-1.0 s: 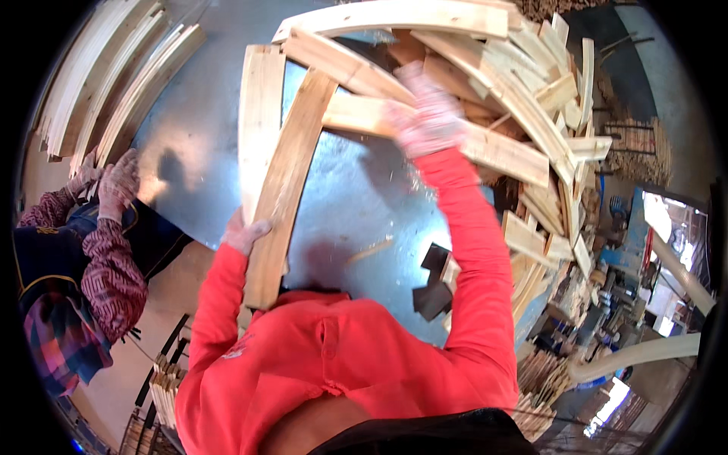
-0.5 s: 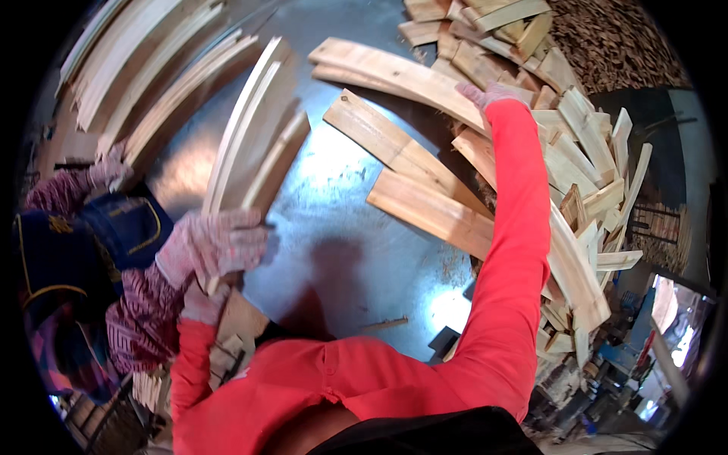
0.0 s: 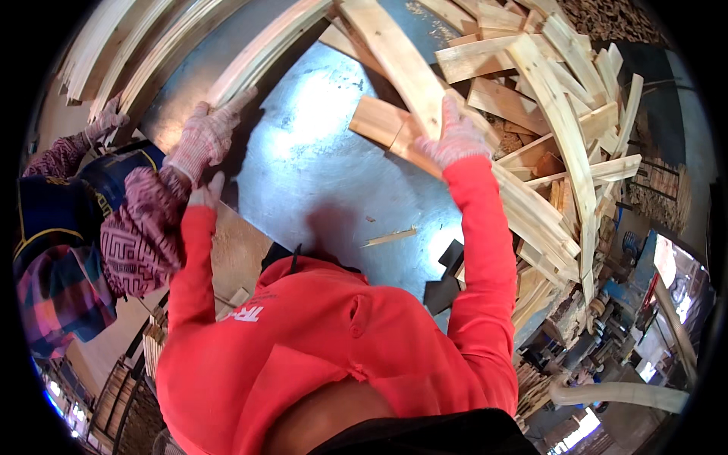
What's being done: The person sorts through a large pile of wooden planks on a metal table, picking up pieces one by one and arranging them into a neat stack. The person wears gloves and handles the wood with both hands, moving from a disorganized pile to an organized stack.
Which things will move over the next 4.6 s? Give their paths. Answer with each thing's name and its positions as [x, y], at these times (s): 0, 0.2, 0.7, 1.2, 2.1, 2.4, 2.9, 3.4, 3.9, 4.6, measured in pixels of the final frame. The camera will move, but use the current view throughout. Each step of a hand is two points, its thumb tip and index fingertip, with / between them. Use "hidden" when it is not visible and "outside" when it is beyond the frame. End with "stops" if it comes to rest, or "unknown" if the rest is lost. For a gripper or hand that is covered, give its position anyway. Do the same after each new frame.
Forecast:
bundle of curved wooden planks: [265, 55] [208, 29] [208, 29] [208, 29] hidden hidden hidden hidden hidden hidden
curved wooden plank with knots: [407, 66] [369, 127] [355, 131] [323, 109] [284, 126] [317, 88] [304, 121] [294, 124] [334, 143] [300, 157]
pale curved wooden plank: hidden hidden [433, 73] [353, 107] [291, 123] [325, 83] [312, 121] [307, 132] [344, 144] [307, 159]
long pale curved plank: [566, 142] [566, 142] [566, 142] [566, 142] [394, 109] [269, 124] [248, 120] stops
tan curved wooden plank: [406, 63] [406, 63] [406, 63] [406, 63] [406, 63] [406, 63] [362, 61] [470, 76] [376, 136] [320, 165]
light curved wooden plank: hidden [452, 165] [452, 165] [452, 165] [452, 165] [452, 165] [452, 165] [452, 165] [452, 165] [451, 122]
left hand: [227, 166]/[218, 164] [246, 202]/[205, 191] [351, 173]/[359, 162] [361, 155]/[378, 151] [280, 177]/[262, 167] [300, 181]/[286, 171] [297, 197]/[281, 187] [294, 173]/[273, 154] [336, 180]/[311, 150] [308, 181]/[279, 142]
right hand: [412, 142]/[446, 97] [376, 204]/[369, 185] [471, 115]/[492, 83] [396, 197]/[405, 189] [385, 141]/[383, 137] [271, 126]/[273, 121] [357, 95]/[371, 59] [439, 73]/[469, 33] [370, 117]/[367, 106] [438, 153]/[460, 111]

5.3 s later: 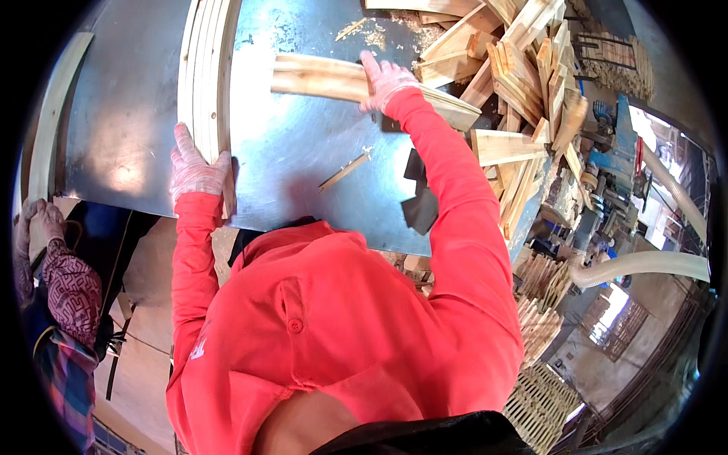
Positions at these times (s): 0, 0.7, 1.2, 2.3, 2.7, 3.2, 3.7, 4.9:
curved wooden plank with knots: [193, 91] [189, 72] [189, 72] [189, 72] hidden hidden hidden hidden
pale curved wooden plank: [202, 91] [200, 70] [200, 70] [200, 70] hidden hidden hidden hidden
tan curved wooden plank: [213, 91] [210, 68] [210, 68] [210, 68] hidden hidden hidden hidden
light curved wooden plank: [223, 91] [220, 65] [220, 65] [220, 65] hidden hidden hidden hidden
wide orange-grained plank: [366, 85] outside hidden hidden hidden hidden hidden hidden
bunch of long wooden planks: hidden hidden [560, 76] [460, 109] [308, 91] [320, 104] [302, 110] [144, 90]
small bunch of curved planks: hidden hidden hidden [439, 93] [266, 139] [224, 133] [238, 129] [125, 91]
golden curved wooden plank: hidden hidden hidden hidden [495, 49] [495, 49] [495, 49] [468, 5]
left hand: [225, 153]/[178, 123] [281, 135]/[272, 118] unknown
right hand: [361, 94]/[366, 49] outside [565, 110]/[587, 125] [478, 114]/[462, 103] [281, 186]/[333, 117] [299, 157]/[298, 134] [276, 174]/[268, 151] [466, 30]/outside

